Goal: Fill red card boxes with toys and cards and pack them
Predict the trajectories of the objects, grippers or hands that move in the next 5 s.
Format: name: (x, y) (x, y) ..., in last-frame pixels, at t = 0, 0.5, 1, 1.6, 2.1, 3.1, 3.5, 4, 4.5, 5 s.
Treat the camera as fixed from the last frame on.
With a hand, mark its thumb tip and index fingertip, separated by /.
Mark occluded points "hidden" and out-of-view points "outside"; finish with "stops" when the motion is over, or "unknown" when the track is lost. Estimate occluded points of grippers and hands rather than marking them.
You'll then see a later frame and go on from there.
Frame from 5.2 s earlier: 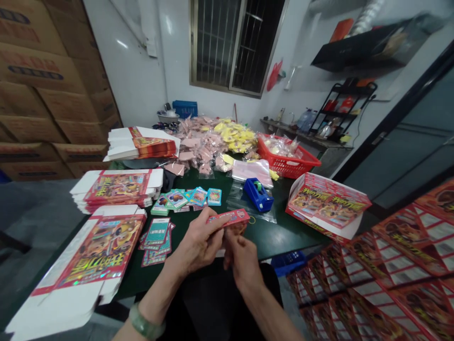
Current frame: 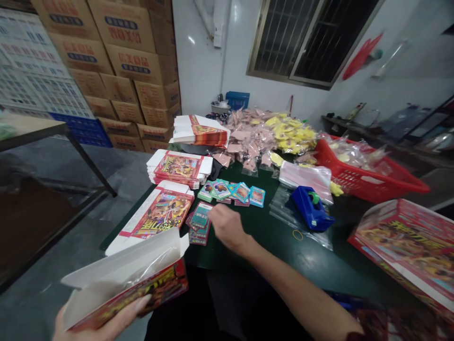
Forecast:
red printed card box: hidden hidden hidden (255, 249) (261, 251) (265, 227) (269, 232) (273, 234) (272, 237) (269, 233)
blue picture card: (257, 196) (257, 196) (252, 183) (309, 231) hidden hidden hidden hidden hidden hidden
right hand: (213, 213)/(211, 213) (236, 199)/(240, 195) (254, 183)/(253, 187) (323, 229)/(331, 219) (317, 233)/(310, 220) (276, 228)/(288, 213) (296, 229)/(299, 216) (293, 241)/(290, 226) (294, 236)/(291, 231) (287, 244)/(289, 231)

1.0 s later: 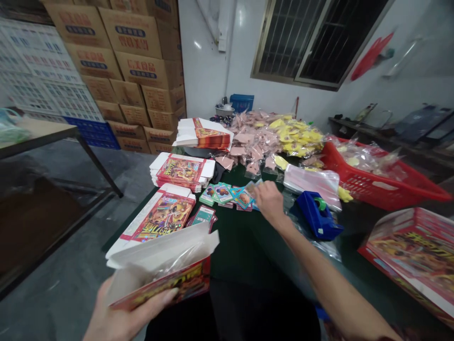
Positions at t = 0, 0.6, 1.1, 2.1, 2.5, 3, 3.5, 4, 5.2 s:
red printed card box: hidden (256, 259) (262, 262) (267, 236) (271, 242) (275, 245) (274, 247) (270, 243) (274, 241)
blue picture card: (255, 188) (314, 244) hidden hidden hidden hidden hidden hidden hidden
right hand: (257, 188)/(256, 191) (330, 244)/(338, 235) (323, 247)/(315, 235) (279, 237)/(292, 221) (300, 239)/(304, 226) (297, 253)/(294, 236) (298, 248)/(294, 242) (290, 255)/(293, 242) (335, 209)/(334, 212)

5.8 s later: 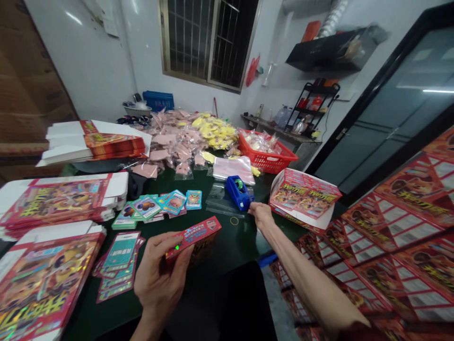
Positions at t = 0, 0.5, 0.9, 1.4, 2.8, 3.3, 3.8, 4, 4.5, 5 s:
red printed card box: (194, 239) (197, 244) (196, 247) (195, 248) (200, 237) (251, 224) (298, 213) (339, 203) (328, 201) (320, 198)
strip of clear tape: (251, 207) (247, 219) (207, 240) (200, 247) hidden hidden hidden hidden hidden hidden
left hand: (187, 247)/(181, 240) (188, 246)/(183, 244) (189, 250)/(182, 248) (189, 255)/(184, 251) (196, 240)/(199, 235) unknown
right hand: (250, 199)/(251, 199) (246, 209)/(245, 215) (205, 242)/(206, 259) (199, 248)/(201, 268) (198, 252)/(193, 253) (206, 278)/(202, 281) (307, 225)/(306, 215) (302, 224)/(301, 217) (301, 225)/(300, 218) (313, 224)/(317, 213)

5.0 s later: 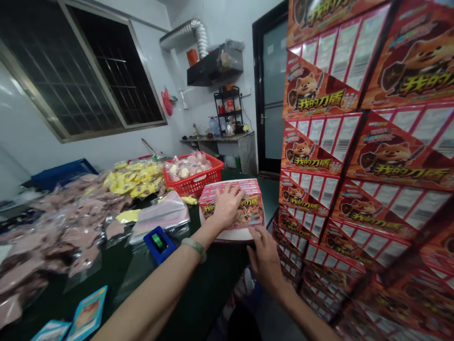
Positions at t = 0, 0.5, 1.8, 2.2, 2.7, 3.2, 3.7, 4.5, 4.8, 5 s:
left hand: (241, 210)/(246, 191) outside unknown
right hand: (252, 244)/(248, 229) (180, 336)/(192, 331) unknown

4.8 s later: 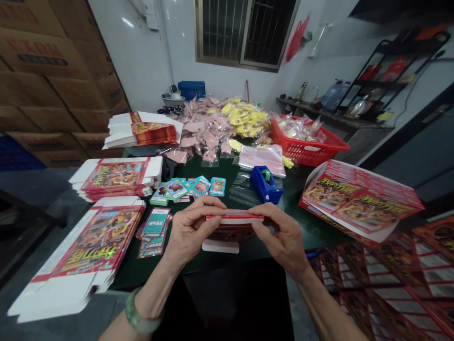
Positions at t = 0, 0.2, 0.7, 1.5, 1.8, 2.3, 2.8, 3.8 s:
strip of clear tape: hidden hidden hidden hidden hidden (273, 197) (269, 209) (234, 216)
left hand: (220, 218)/(226, 216) (216, 218)/(227, 215) (232, 226)/(235, 214) (223, 222)/(217, 204) (224, 220)/(220, 206) (222, 221)/(219, 211) (222, 218)/(218, 211) (224, 224)/(229, 210)
right hand: (253, 221)/(247, 215) (253, 221)/(247, 216) (253, 227)/(259, 208) (282, 190)/(279, 185) (277, 178)/(277, 180) (278, 185)/(278, 185) (274, 199)/(274, 202) (235, 215)/(255, 204)

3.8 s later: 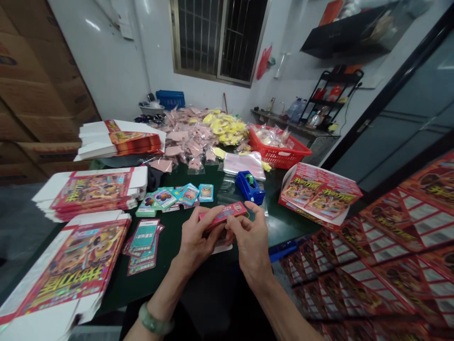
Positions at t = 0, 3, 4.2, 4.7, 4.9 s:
red printed card box: (223, 222) (176, 232) (214, 267) stops
left hand: (220, 224)/(224, 210) (178, 233)/(173, 232) (209, 286)/(200, 266) (207, 281)/(199, 262) (207, 284)/(198, 262)
right hand: (230, 214)/(245, 203) (207, 128)/(204, 122) (220, 203)/(216, 201) (208, 199)/(202, 196) (208, 200)/(204, 200)

